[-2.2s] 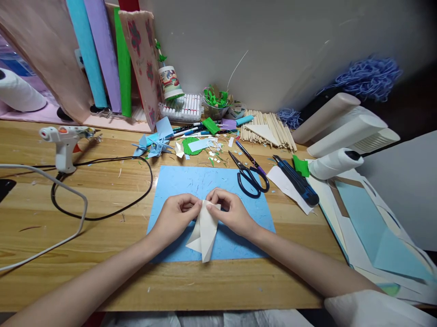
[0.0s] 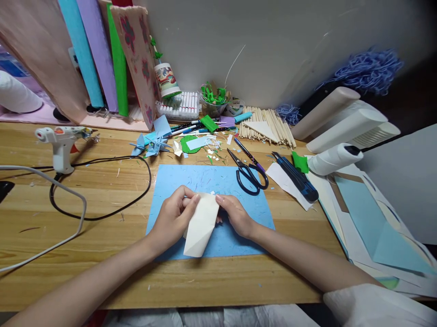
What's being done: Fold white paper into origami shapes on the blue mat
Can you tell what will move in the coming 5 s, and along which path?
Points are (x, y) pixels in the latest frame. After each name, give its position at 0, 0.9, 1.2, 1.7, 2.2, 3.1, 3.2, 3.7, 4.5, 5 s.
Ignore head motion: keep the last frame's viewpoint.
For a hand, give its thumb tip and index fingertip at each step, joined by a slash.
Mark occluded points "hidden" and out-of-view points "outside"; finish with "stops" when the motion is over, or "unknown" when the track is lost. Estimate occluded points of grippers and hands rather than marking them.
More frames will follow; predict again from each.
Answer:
folded cream-white paper: (201, 224) (203, 218) (203, 218) (202, 214) (203, 212) (199, 223) (197, 227) (204, 212) (202, 211) (198, 210)
left hand: (201, 198)/(197, 205) (209, 207)/(212, 206) (208, 207)/(210, 210) (205, 203)/(209, 205) (204, 202)/(209, 204) (206, 204)/(205, 203) (207, 207)/(203, 208) (200, 197)/(192, 203) (199, 199)/(197, 206) (196, 199)/(194, 207)
right hand: (216, 195)/(216, 219) (214, 193)/(217, 215) (215, 193)/(219, 214) (210, 200)/(219, 215) (208, 202)/(217, 216) (205, 210)/(214, 223) (204, 214)/(214, 227) (205, 202)/(209, 213) (207, 199)/(206, 201) (211, 198)/(214, 200)

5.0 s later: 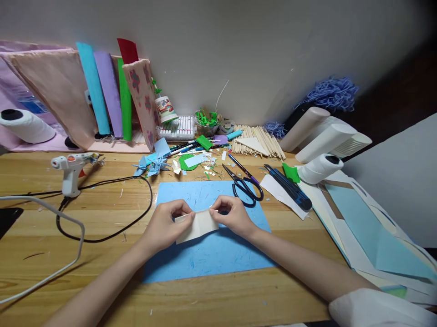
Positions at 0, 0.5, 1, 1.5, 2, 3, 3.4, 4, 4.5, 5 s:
folded cream-white paper: (198, 225) (198, 223) (205, 216) (204, 223) (189, 216) (165, 203) (166, 203) (170, 206) stops
black scissors: (242, 185) (242, 185) (242, 185) (242, 185) (237, 183) (182, 222) (181, 231) (184, 231) stops
left hand: (196, 214)/(194, 222) (195, 210)/(193, 216) (189, 213)/(189, 216) (190, 204)/(191, 204) (190, 202)/(191, 211) (161, 189)/(168, 195) (161, 190)/(168, 192) (166, 192)/(170, 199) (165, 191)/(169, 198) (166, 192)/(172, 195)
right hand: (209, 212)/(212, 214) (208, 211)/(212, 214) (215, 201)/(218, 207) (213, 203)/(213, 205) (233, 188)/(231, 181) (188, 206)/(169, 228) (187, 218)/(166, 237) (190, 218)/(174, 239) (189, 219)/(173, 239) (192, 223)/(173, 238)

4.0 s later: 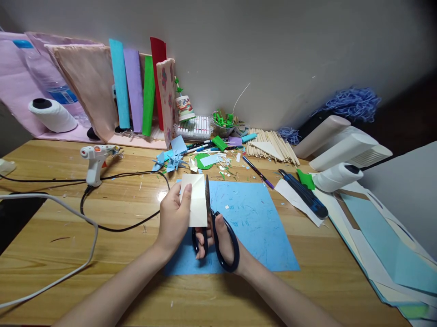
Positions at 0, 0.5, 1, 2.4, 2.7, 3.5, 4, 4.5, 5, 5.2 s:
folded cream-white paper: (195, 201) (194, 199) (196, 200) (197, 202) (197, 202) (199, 203) (218, 199) (214, 214) (219, 224) (219, 225)
black scissors: (212, 225) (211, 226) (211, 227) (213, 223) (216, 220) (256, 189) (261, 190) stops
left hand: (193, 186)/(194, 194) (192, 185)/(193, 193) (193, 186)/(196, 190) (195, 187)/(196, 202) (196, 187)/(198, 199) (198, 191)/(196, 202) (202, 189)/(209, 190) (214, 201)/(213, 206) (225, 212)/(220, 208) (227, 218)/(222, 208)
right hand: (217, 213)/(196, 233) (217, 214)/(195, 234) (217, 219)/(194, 233) (211, 218)/(200, 231) (213, 213)/(204, 226) (254, 191)/(259, 186) (230, 202)/(228, 207) (223, 210)/(223, 208) (223, 211)/(224, 199) (223, 212)/(224, 200)

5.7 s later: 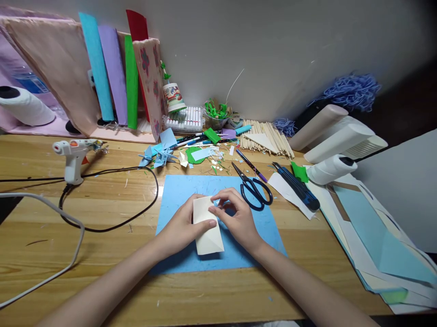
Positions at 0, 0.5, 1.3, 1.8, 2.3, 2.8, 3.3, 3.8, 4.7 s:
folded cream-white paper: (207, 225) (207, 227) (204, 230) (204, 231) (200, 227) stops
left hand: (216, 220)/(212, 205) (216, 224)/(214, 205) (215, 223)/(215, 212) (216, 224)/(215, 213) (216, 211)/(217, 224) (219, 222)/(220, 224) (217, 218)/(218, 214) (218, 219)/(218, 212) (220, 221)/(219, 217)
right hand: (212, 207)/(213, 200) (213, 206)/(216, 200) (215, 206)/(217, 206) (218, 207)/(215, 210) (216, 206)/(217, 207) (217, 204)/(218, 206) (214, 206)/(216, 205) (216, 206)/(216, 202) (213, 211)/(215, 207)

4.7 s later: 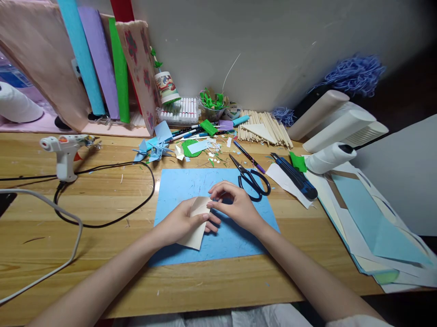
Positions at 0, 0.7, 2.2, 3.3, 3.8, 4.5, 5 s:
folded cream-white paper: (195, 223) (195, 224) (194, 226) (202, 204) (203, 195) (203, 186) (207, 196)
left hand: (216, 213)/(215, 209) (216, 213)/(216, 213) (215, 211)/(216, 216) (211, 219)/(207, 192) (202, 206)/(211, 192) (200, 189)/(204, 192) (206, 197)/(205, 203)
right hand: (209, 204)/(212, 199) (212, 201)/(212, 202) (214, 200)/(212, 205) (216, 191)/(217, 193) (219, 192)/(214, 188) (221, 191)/(221, 172) (214, 199)/(208, 185)

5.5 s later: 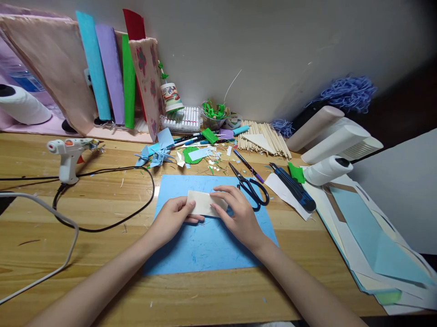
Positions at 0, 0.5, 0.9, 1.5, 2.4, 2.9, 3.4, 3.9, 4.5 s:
folded cream-white paper: (206, 203) (206, 204) (205, 209) (203, 212) (201, 210) (195, 205) (199, 206) (196, 208) (199, 218)
left hand: (201, 202)/(203, 205) (198, 198)/(203, 202) (196, 202)/(206, 204) (197, 196)/(203, 203) (196, 197)/(196, 212) (188, 195)/(184, 212) (191, 196)/(188, 212) (199, 205)/(197, 205) (199, 204)/(205, 212)
right hand: (217, 205)/(210, 196) (208, 217)/(196, 207) (207, 221)/(194, 210) (206, 227)/(198, 212) (212, 213)/(209, 212) (214, 219)/(201, 215) (210, 216)/(200, 205) (206, 219)/(201, 213) (205, 219)/(206, 200)

